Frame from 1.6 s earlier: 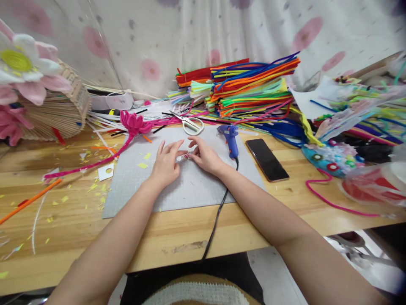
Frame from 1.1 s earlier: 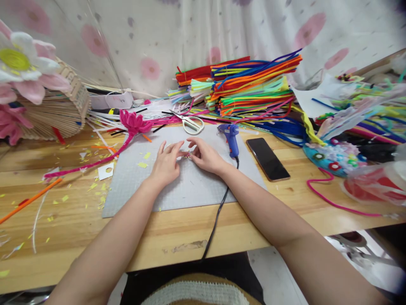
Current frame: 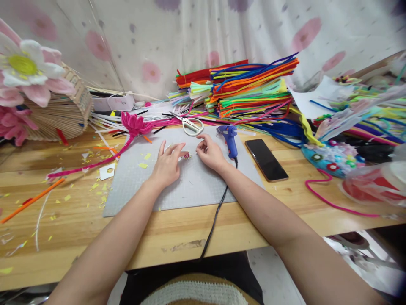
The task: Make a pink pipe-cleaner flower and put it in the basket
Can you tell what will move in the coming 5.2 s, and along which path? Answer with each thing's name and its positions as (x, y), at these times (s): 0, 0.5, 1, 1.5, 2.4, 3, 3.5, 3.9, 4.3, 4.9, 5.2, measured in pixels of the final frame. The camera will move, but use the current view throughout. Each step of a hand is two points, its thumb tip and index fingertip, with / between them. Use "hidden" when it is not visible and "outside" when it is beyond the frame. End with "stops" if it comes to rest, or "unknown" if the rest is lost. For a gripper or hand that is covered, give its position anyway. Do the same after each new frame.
left hand: (174, 166)/(188, 144) (174, 164)/(185, 143) (173, 164)/(183, 142) (161, 149)/(157, 136) (178, 150)/(174, 141) (182, 150)/(176, 142) (181, 149)/(170, 135) (168, 145)/(160, 136) (175, 155)/(175, 145) (181, 163)/(184, 150) (180, 163)/(185, 150)
right hand: (198, 151)/(195, 138) (199, 150)/(196, 138) (200, 154)/(193, 138) (206, 148)/(204, 136) (188, 146)/(191, 139) (186, 148)/(190, 138) (185, 147)/(191, 137) (191, 145)/(196, 137) (189, 148)/(194, 140) stops

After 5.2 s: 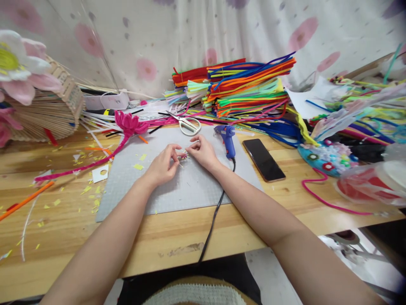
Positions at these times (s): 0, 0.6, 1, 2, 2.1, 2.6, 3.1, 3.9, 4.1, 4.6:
left hand: (177, 164)/(182, 150) (178, 164)/(182, 150) (177, 165)/(182, 151) (177, 162)/(179, 145) (176, 161)/(176, 144) (174, 149)/(166, 134) (181, 147)/(176, 132) (179, 144)/(170, 135) stops
right hand: (186, 149)/(191, 143) (190, 147)/(191, 141) (198, 153)/(189, 142) (198, 153)/(190, 142) (198, 154)/(189, 142) (195, 150)/(189, 139) (183, 149)/(186, 139) (187, 143)/(191, 137) (188, 146)/(190, 138) (186, 147)/(189, 139)

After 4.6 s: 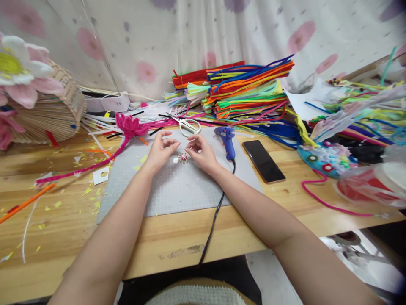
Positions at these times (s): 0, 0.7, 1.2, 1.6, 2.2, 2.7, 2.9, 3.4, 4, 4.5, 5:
left hand: (179, 144)/(170, 135) (182, 146)/(171, 135) (181, 144)/(175, 136) (187, 148)/(181, 144) (181, 148)/(174, 136) (181, 150)/(176, 139) (182, 151)/(176, 140) (182, 153)/(177, 141) (172, 153)/(173, 138) (170, 158)/(180, 142) (171, 158)/(180, 142)
right hand: (186, 149)/(189, 140) (183, 149)/(189, 139) (189, 141)/(195, 134) (189, 142)/(195, 134) (190, 144)/(192, 138) (195, 154)/(189, 144) (194, 156)/(187, 145) (193, 157)/(185, 146) stops

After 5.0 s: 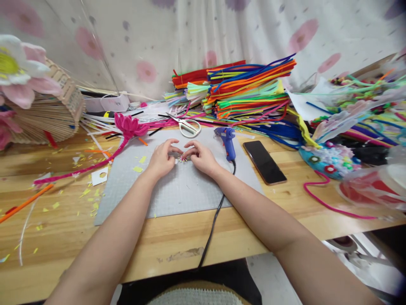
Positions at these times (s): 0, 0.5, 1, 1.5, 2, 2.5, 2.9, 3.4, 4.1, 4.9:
blue hot glue gun: (227, 140) (227, 140) (227, 140) (227, 140) (227, 140) (227, 140) (227, 140) (227, 140) (231, 134) (213, 139)
small white paper disc: (176, 161) (176, 161) (176, 161) (175, 161) (175, 161) (174, 161) (172, 162) (156, 158) (159, 162) (159, 159)
left hand: (170, 159)/(180, 142) (169, 158)/(177, 139) (169, 159)/(178, 140) (171, 160)/(179, 140) (170, 159)/(179, 139) (175, 160)/(171, 157) (173, 162)/(170, 162) (160, 156)/(155, 156) (160, 159)/(156, 161) (157, 156)/(162, 153)
right hand: (193, 158)/(184, 148) (195, 156)/(186, 146) (195, 158)/(186, 147) (196, 156)/(187, 144) (197, 155)/(189, 142) (198, 154)/(191, 141) (200, 156)/(190, 145) (228, 160)/(240, 162) (221, 139)/(222, 139) (204, 150)/(205, 146)

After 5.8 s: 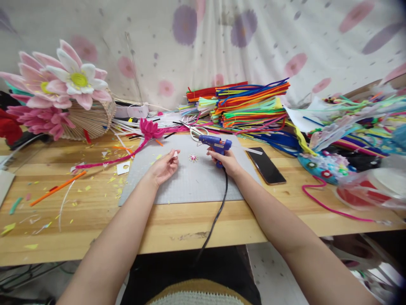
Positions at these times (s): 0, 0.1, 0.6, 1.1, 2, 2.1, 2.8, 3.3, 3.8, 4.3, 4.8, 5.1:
blue hot glue gun: (216, 145) (216, 145) (209, 151) stops
left hand: (174, 151)/(178, 151) (174, 151)/(178, 150) (179, 155)/(182, 152) (181, 154)/(182, 149) (184, 156)/(183, 150) stops
right hand: (209, 153)/(209, 151) (210, 153)/(209, 151) (204, 156)/(207, 163) stops

